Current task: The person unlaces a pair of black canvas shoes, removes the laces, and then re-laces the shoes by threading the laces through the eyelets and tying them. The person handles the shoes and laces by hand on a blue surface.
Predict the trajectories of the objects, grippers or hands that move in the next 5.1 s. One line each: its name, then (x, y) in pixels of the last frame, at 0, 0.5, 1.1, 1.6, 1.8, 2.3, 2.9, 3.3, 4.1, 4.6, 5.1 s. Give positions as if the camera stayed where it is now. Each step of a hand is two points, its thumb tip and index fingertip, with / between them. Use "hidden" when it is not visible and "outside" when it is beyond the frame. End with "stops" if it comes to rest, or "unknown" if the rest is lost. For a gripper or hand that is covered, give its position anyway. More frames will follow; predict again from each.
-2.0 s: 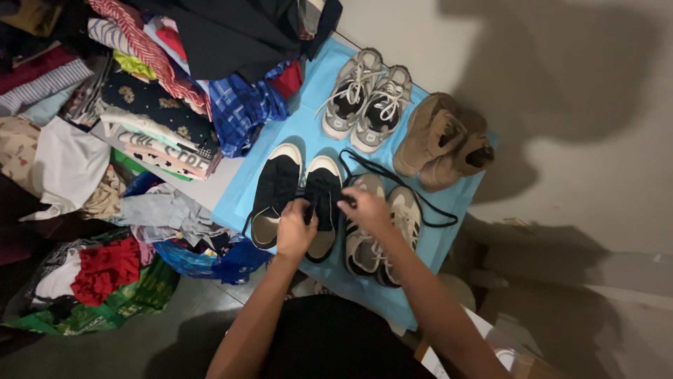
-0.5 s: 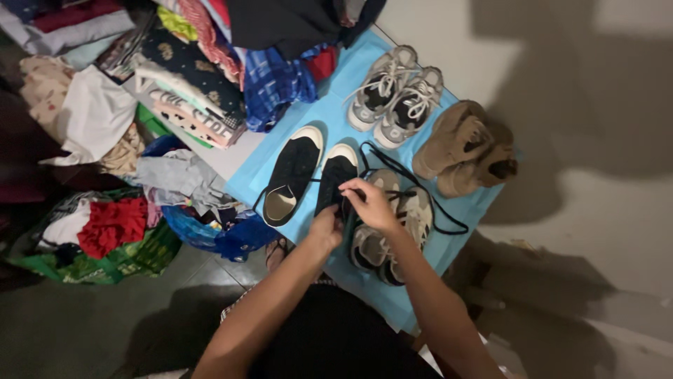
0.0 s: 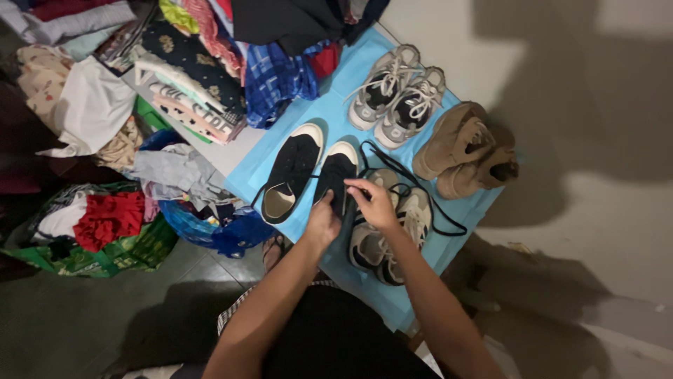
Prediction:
black canvas shoe with white toe cap: (334, 187) (332, 183) (331, 184) (328, 188) (334, 189) (328, 189) (332, 183) (342, 201) stops
black shoelace: (341, 184) (339, 182) (335, 181) (330, 174) (326, 165) (267, 134) (315, 180) (290, 193) (285, 190) (278, 173) (334, 169)
left hand: (331, 190)/(337, 187) (327, 192)/(335, 190) (327, 193)/(335, 192) (330, 194)/(335, 191) (332, 193)/(339, 193) (332, 190)/(338, 189) (330, 229)/(332, 216) (282, 197)/(289, 194) (279, 188)/(290, 194) (236, 111)/(248, 104) (327, 167)/(327, 159)
right hand: (351, 190)/(349, 182) (344, 186)/(347, 183) (339, 185)/(338, 180) (327, 174)/(331, 172) (302, 126)/(307, 131) (160, 36)/(160, 41) (237, 192)/(232, 184) (289, 184)/(293, 182) (287, 180)/(289, 177) (313, 201)/(317, 194) (350, 162)/(344, 159)

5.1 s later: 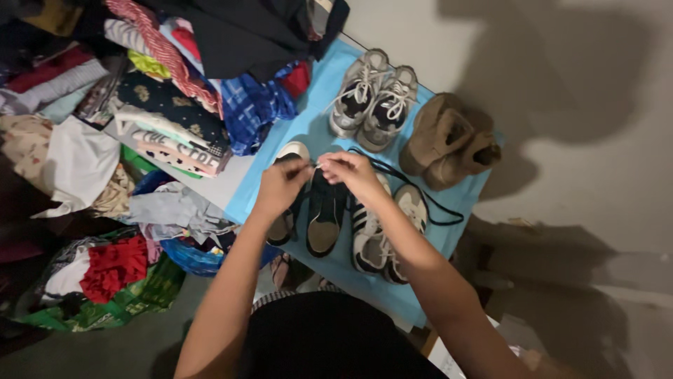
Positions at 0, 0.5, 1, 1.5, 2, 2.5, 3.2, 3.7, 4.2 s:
black shoelace: (317, 174) (317, 198) (324, 196) (325, 201) (324, 198) (325, 199) (326, 197) stops
left hand: (308, 172)/(308, 164) (300, 196)/(298, 196) (323, 196)/(323, 185) (323, 205)/(322, 200) (320, 201)/(321, 200) (321, 203)/(322, 203) (318, 204)/(321, 204) (324, 202)/(325, 192) (322, 203)/(321, 190)
right hand: (330, 164)/(324, 162) (331, 205)/(333, 199) (333, 189)/(329, 182) (332, 229)/(334, 209) (336, 225)/(336, 212) (339, 225)/(334, 213) (340, 223)/(336, 212) (337, 222)/(334, 210) (338, 197)/(337, 190)

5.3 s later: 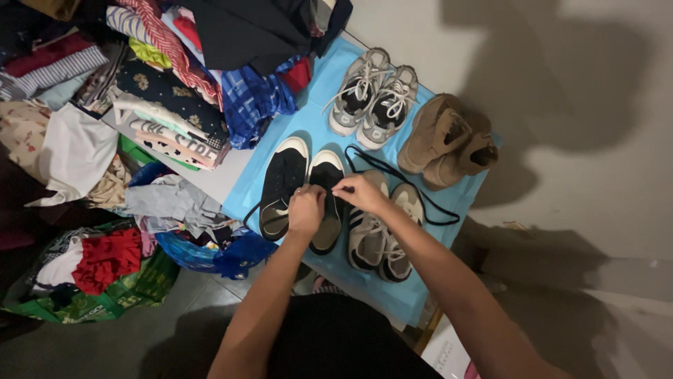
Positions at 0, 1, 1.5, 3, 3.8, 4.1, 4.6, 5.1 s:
black shoelace: (329, 189) (329, 190) (332, 188) (353, 182) (329, 194) (335, 194) (348, 198) (345, 193)
left hand: (323, 194)/(322, 193) (325, 195)/(324, 194) (319, 219)/(313, 203) (309, 222)/(303, 212) (310, 198)/(308, 195) (302, 194)/(299, 196) (303, 202)/(301, 184) (318, 218)/(317, 203)
right hand: (334, 193)/(334, 189) (333, 193)/(336, 191) (344, 184)/(345, 182) (410, 154)/(403, 154) (342, 204)/(347, 199) (370, 199)/(371, 197) (391, 196)/(389, 196) (350, 193)/(351, 188)

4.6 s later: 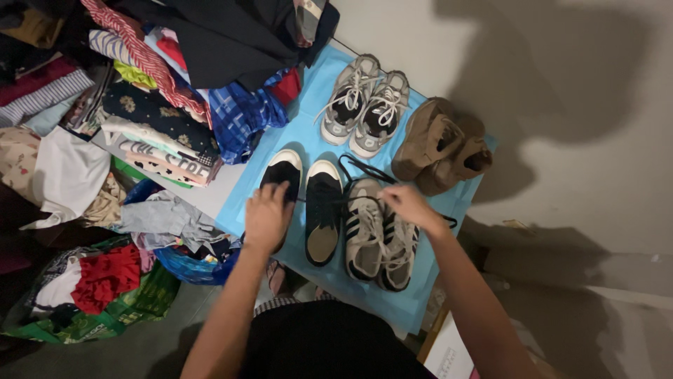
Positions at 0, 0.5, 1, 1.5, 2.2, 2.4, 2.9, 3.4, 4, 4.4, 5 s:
black shoelace: (336, 200) (332, 195) (316, 199) (309, 205) (263, 206) (294, 208) (291, 210) (291, 214) (282, 201) (290, 226) (325, 205)
left hand: (291, 206)/(288, 189) (307, 222)/(305, 207) (301, 211)/(303, 205) (301, 205)/(303, 209) (182, 208)/(176, 208) (250, 216)/(249, 207) (272, 222)/(273, 220) (252, 222)/(253, 213) (278, 182)/(288, 175) (247, 199)/(253, 190) (321, 208)/(321, 201)
right hand: (380, 196)/(377, 195) (338, 195)/(339, 190) (319, 204)/(320, 202) (313, 206)/(315, 204) (335, 236)/(343, 235) (333, 234)/(342, 233) (332, 233)/(341, 233) (335, 233)/(345, 229) (266, 229)/(266, 213) (318, 241)/(309, 238) (334, 211)/(334, 203)

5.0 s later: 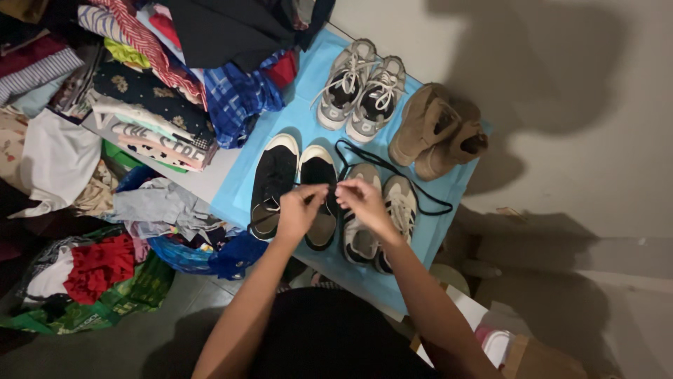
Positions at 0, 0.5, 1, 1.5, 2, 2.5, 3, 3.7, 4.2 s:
black shoelace: (328, 189) (314, 189) (317, 191) (322, 191) (337, 190) (332, 194) (338, 191) (317, 195) (310, 197)
left hand: (324, 192)/(324, 185) (323, 198)/(323, 196) (324, 198)/(323, 196) (325, 197)/(324, 195) (310, 217)/(306, 206) (313, 211)/(304, 203) (309, 207)/(302, 208) (305, 204)/(304, 199) (305, 203)/(304, 198)
right hand: (337, 196)/(337, 189) (342, 199)/(336, 193) (342, 202)/(336, 194) (337, 195)/(334, 196) (387, 173)/(383, 176) (337, 202)/(340, 193) (371, 192)/(374, 190) (319, 200)/(320, 198) (313, 198)/(314, 198)

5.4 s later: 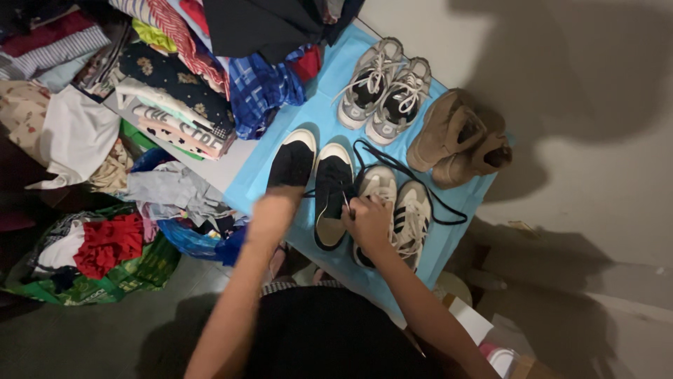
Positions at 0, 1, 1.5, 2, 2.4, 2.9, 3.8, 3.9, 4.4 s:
black canvas shoe with white toe cap: (332, 195) (326, 198) (326, 198) (326, 198) (326, 198) (342, 199) (338, 194) (337, 194) (345, 203)
black shoelace: (313, 194) (304, 203) (309, 183) (292, 194) (336, 183) (342, 200) (345, 202) (345, 202) (352, 199)
left hand: (292, 199)/(299, 193) (269, 238)/(267, 236) (292, 195)/(293, 177) (286, 177)/(299, 162) (329, 196)/(324, 161) (341, 202)/(342, 197) (345, 203)/(341, 197) (346, 204)/(342, 198) (336, 217)/(329, 203)
right hand: (343, 207)/(354, 215) (310, 200)/(315, 193) (314, 174)/(319, 173) (300, 200)/(296, 197) (345, 182)/(343, 172) (350, 214)/(354, 201) (352, 212)/(349, 201) (354, 209)/(349, 201) (379, 194)/(377, 195)

